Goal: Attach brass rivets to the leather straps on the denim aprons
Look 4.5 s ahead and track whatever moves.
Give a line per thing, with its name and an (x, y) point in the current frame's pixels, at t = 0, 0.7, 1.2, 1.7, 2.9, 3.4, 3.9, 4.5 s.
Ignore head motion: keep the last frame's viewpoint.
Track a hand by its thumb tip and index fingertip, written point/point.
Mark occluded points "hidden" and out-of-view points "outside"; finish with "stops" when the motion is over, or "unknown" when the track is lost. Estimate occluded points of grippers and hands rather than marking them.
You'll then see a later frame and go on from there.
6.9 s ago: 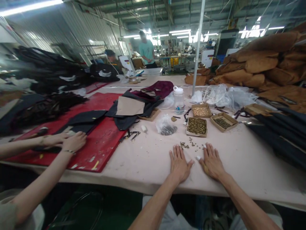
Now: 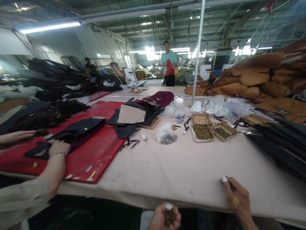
cardboard tray of brass caps: (202, 132) (202, 132) (202, 132) (201, 129) (201, 118) stops
cardboard tray of small rivets: (223, 132) (223, 132) (223, 132) (222, 128) (221, 119) (221, 122) stops
small dark-handled awl: (232, 186) (231, 179) (231, 185) hidden hidden hidden hidden hidden
right hand: (225, 182)/(223, 180) (226, 175)/(224, 173) (226, 181)/(227, 178) (223, 138)/(229, 138) (223, 130)/(226, 126) outside outside (222, 124)/(221, 121)

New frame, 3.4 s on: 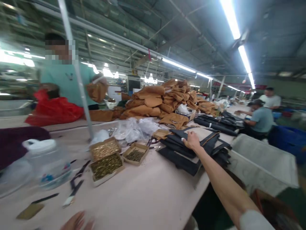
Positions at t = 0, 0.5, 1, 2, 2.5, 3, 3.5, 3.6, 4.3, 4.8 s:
right hand: (184, 136)/(187, 132) (187, 143)/(188, 140) (137, 164)/(136, 161) (128, 174)/(133, 175) (125, 168)/(134, 169) unknown

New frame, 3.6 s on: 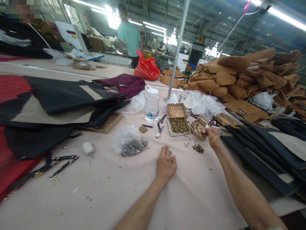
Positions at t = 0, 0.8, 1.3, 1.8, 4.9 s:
left hand: (173, 156)/(173, 155) (174, 161)/(174, 159) (174, 158)/(174, 157) (174, 157)/(174, 155) (142, 162)/(136, 157)
right hand: (205, 128)/(202, 133) (196, 139)/(198, 141) (194, 135)/(200, 139) (198, 139)/(204, 145) (223, 199)/(221, 191)

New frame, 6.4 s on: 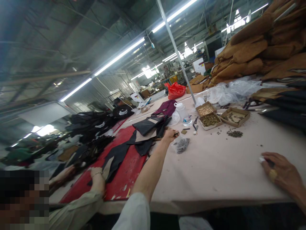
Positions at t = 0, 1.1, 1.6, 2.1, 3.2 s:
handful of metal washers: (176, 134) (232, 134) stops
small dark-handled awl: hidden (267, 156) (275, 163) (274, 163) (273, 161)
left hand: (180, 128)/(180, 130) (214, 123)/(212, 123) unknown
right hand: (263, 163)/(263, 158) (265, 156)/(263, 154) (267, 164)/(266, 160) (267, 163)/(266, 160) (266, 161)/(265, 159)

